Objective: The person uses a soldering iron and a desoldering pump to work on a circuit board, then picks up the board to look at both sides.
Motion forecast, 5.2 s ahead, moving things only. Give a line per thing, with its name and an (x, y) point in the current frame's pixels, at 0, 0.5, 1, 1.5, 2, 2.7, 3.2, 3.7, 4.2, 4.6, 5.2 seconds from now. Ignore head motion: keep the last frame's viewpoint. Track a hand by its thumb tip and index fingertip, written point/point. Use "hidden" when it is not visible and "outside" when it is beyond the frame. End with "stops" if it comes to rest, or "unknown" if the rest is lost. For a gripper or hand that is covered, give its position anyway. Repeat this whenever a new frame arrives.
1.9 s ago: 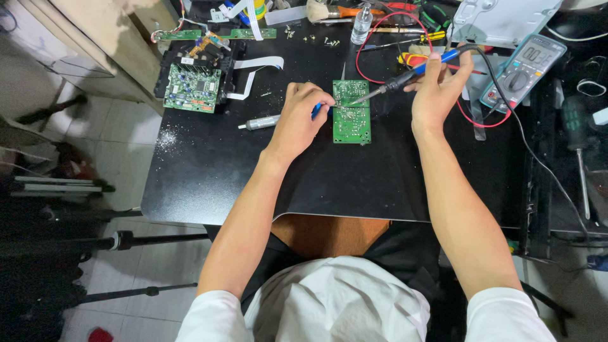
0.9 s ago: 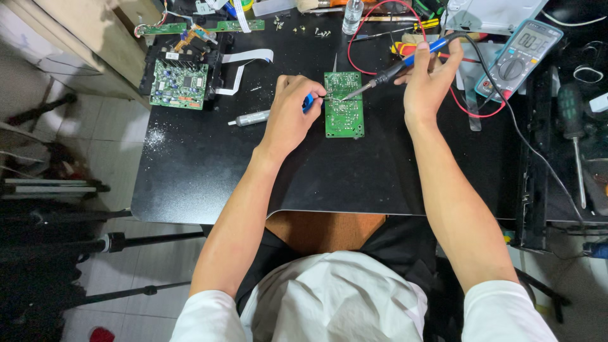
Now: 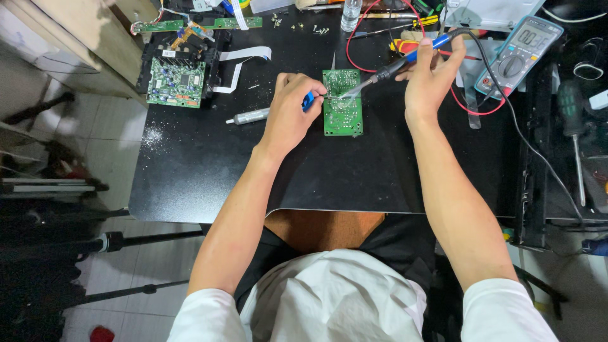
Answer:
blue solder wire spool: (308, 100) (308, 100) (309, 101) (310, 101) (310, 101) (313, 102) (314, 102) (314, 103) (315, 102) (317, 102) (321, 102)
left hand: (321, 101)/(321, 91) (321, 101)/(323, 93) (323, 102)/(323, 93) (323, 102)/(323, 94) (323, 102)/(323, 93) (325, 102)/(325, 93) (327, 102)/(327, 94) (327, 103)/(328, 94) (327, 101)/(328, 94) (331, 101)/(330, 94) (335, 101)/(334, 94)

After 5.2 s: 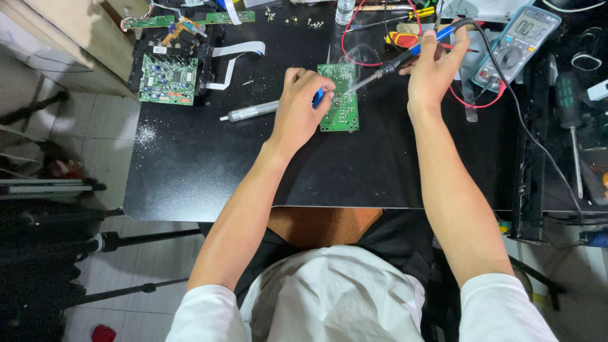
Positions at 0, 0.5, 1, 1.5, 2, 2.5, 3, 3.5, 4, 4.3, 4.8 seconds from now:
blue-handled soldering iron: (403, 57) (404, 57) (405, 58) (407, 58) (407, 57) (409, 55) (417, 45) (419, 46) (425, 44) (428, 41) (438, 41)
green circuit board with brown component side: (339, 97) (339, 97) (339, 97) (339, 97) (339, 97) (339, 97) (339, 97) (339, 97) (339, 97) (339, 88) outside
blue solder wire spool: (318, 96) (318, 96) (319, 96) (320, 96) (322, 94) (311, 91) (276, 77) (272, 83) (257, 74) stops
left hand: (332, 95)/(331, 88) (332, 95)/(331, 88) (332, 96)/(331, 89) (333, 95)/(332, 87) (334, 93)/(334, 85) (324, 88)/(321, 80) (286, 71)/(279, 61) (282, 83)/(274, 72) (358, 101)/(327, 77) (364, 118)/(344, 76) (291, 16)/outside
right hand: (431, 34)/(455, 21) (432, 34)/(457, 23) (432, 35)/(457, 23) (437, 34)/(457, 22) (436, 33)/(459, 21) (439, 32)/(459, 21) (455, 32)/(462, 30) (455, 32)/(463, 29) (461, 30)/(468, 30) (462, 28)/(472, 29) (475, 29)/(485, 30)

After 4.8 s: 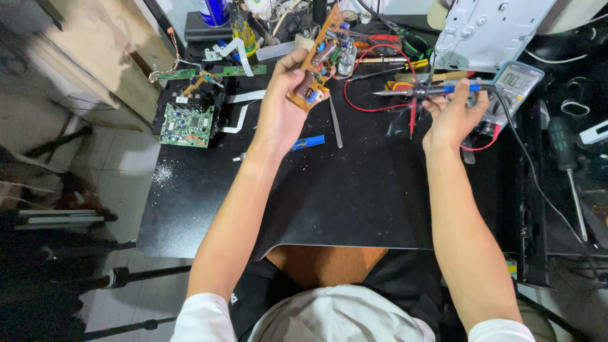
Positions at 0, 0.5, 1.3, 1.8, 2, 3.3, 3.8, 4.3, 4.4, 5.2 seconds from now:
blue-handled soldering iron: (432, 90) (437, 88) (444, 86) (442, 86) (440, 87) (412, 102) (406, 106) stops
green circuit board with brown component side: (318, 59) (312, 64) (336, 78) (356, 132) (355, 132) (349, 135) stops
blue and silver desoldering pump: (295, 145) (295, 145) (295, 145) (295, 145) (295, 145) (281, 103) (298, 95) (303, 95) (298, 95) (294, 106)
left hand: (299, 75)/(303, 54) (280, 79)/(316, 51) (321, 96)/(319, 66) (367, 162)/(354, 119) (370, 159)/(350, 118) (289, 101)/(289, 83) (279, 49)/(292, 59) (289, 67)/(297, 65) (286, 70)/(292, 66) (294, 90)/(289, 79)
right hand: (465, 81)/(475, 81) (473, 79)/(480, 79) (480, 79)/(485, 79) (478, 79)/(483, 80) (474, 80)/(479, 80) (437, 88)/(443, 81) (433, 89)/(439, 81) (429, 92)/(435, 83) (429, 91)/(436, 81) (432, 91)/(440, 83)

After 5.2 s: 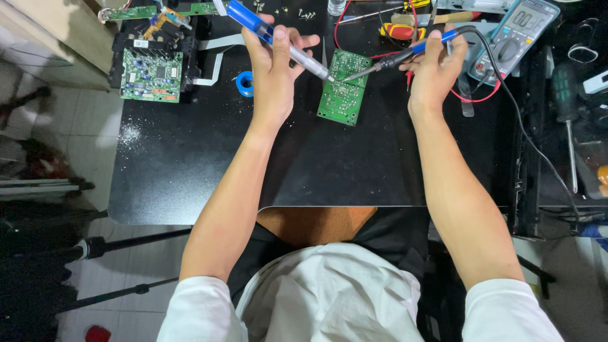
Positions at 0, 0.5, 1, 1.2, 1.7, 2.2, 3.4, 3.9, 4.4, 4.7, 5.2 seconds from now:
blue-handled soldering iron: (404, 55) (403, 57) (402, 57) (402, 58) (402, 58) (400, 57) (401, 56) (419, 53) (422, 52) (421, 52) (414, 57)
blue and silver desoldering pump: (280, 43) (285, 49) (289, 52) (289, 51) (293, 53) (302, 55) (336, 65) (255, 39) (224, 48) (226, 49) (273, 41)
left hand: (278, 32)/(271, 18) (281, 36)/(273, 25) (288, 41)/(280, 27) (286, 39)/(279, 27) (292, 44)/(283, 29) (304, 47)/(292, 33) (349, 69)/(336, 54) (216, 20)/(254, 23) (188, 17)/(233, 41) (227, 25)/(239, 36) (274, 32)/(274, 6)
right hand: (436, 35)/(444, 26) (437, 36)/(445, 28) (435, 38)/(444, 28) (435, 38)/(445, 29) (435, 38)/(444, 30) (433, 38)/(443, 29) (434, 38)/(445, 28) (454, 38)/(462, 31) (457, 37)/(467, 31) (456, 39)/(466, 31) (450, 40)/(461, 31)

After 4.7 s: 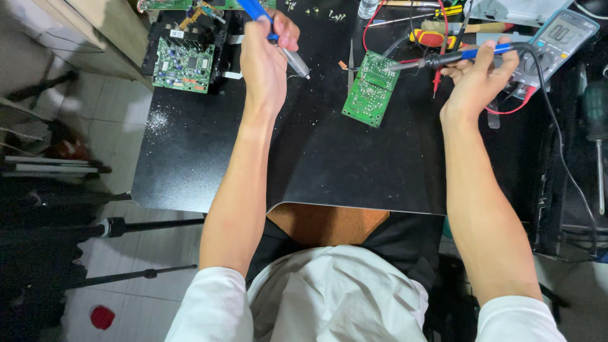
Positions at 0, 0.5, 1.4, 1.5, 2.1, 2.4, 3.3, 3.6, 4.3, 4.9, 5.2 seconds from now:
blue-handled soldering iron: (452, 57) (445, 62) (438, 62) (438, 62) (438, 62) (437, 62) (437, 62) (436, 63) (435, 64) (435, 63) (441, 62)
blue and silver desoldering pump: (276, 38) (315, 35) (329, 40) (329, 41) (328, 42) (331, 42) (338, 47) (343, 50) (351, 54) (360, 54) (354, 44)
left hand: (267, 19)/(277, 30) (311, 28)/(313, 2) (336, 39)/(328, 20) (337, 38)/(327, 20) (336, 40)/(329, 24) (339, 42)/(330, 25) (347, 45)/(340, 33) (357, 53)/(348, 36) (370, 62)/(361, 46) (379, 66)/(370, 48) (377, 58)/(368, 37)
right hand: (492, 45)/(502, 38) (485, 45)/(496, 37) (477, 44)/(488, 34) (476, 44)/(488, 34) (475, 44)/(485, 35) (475, 44)/(485, 35) (474, 44)/(485, 35) (474, 44)/(484, 36) (472, 45)/(483, 36) (472, 45)/(483, 36) (480, 46)/(489, 38)

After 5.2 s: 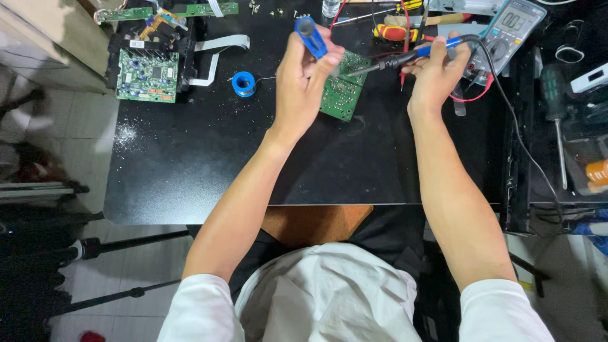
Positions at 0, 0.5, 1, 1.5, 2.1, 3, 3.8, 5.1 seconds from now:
blue-handled soldering iron: (408, 57) (411, 55) (414, 52) (420, 52) (408, 55) (394, 61) (392, 62) (389, 61)
green circuit board with brown component side: (344, 85) (344, 85) (344, 85) (344, 85) (327, 89) stops
blue and silver desoldering pump: (317, 46) (215, 40) (224, 39) (294, 55) (298, 90) (263, 35) (277, 40) (300, 48)
left hand: (342, 58)/(331, 37) (140, 17)/(212, 36) (205, 17)/(220, 35) (309, 67)/(291, 64) (333, 107)/(302, 94) (250, 25)/(251, 2) (275, 35)/(274, 19) (311, 52)/(308, 36)
right hand: (443, 40)/(450, 32) (447, 40)/(455, 34) (449, 38)/(458, 31) (454, 39)/(462, 35) (440, 41)/(450, 33) (425, 42)/(436, 32) (424, 43)/(434, 33) (421, 42)/(431, 34)

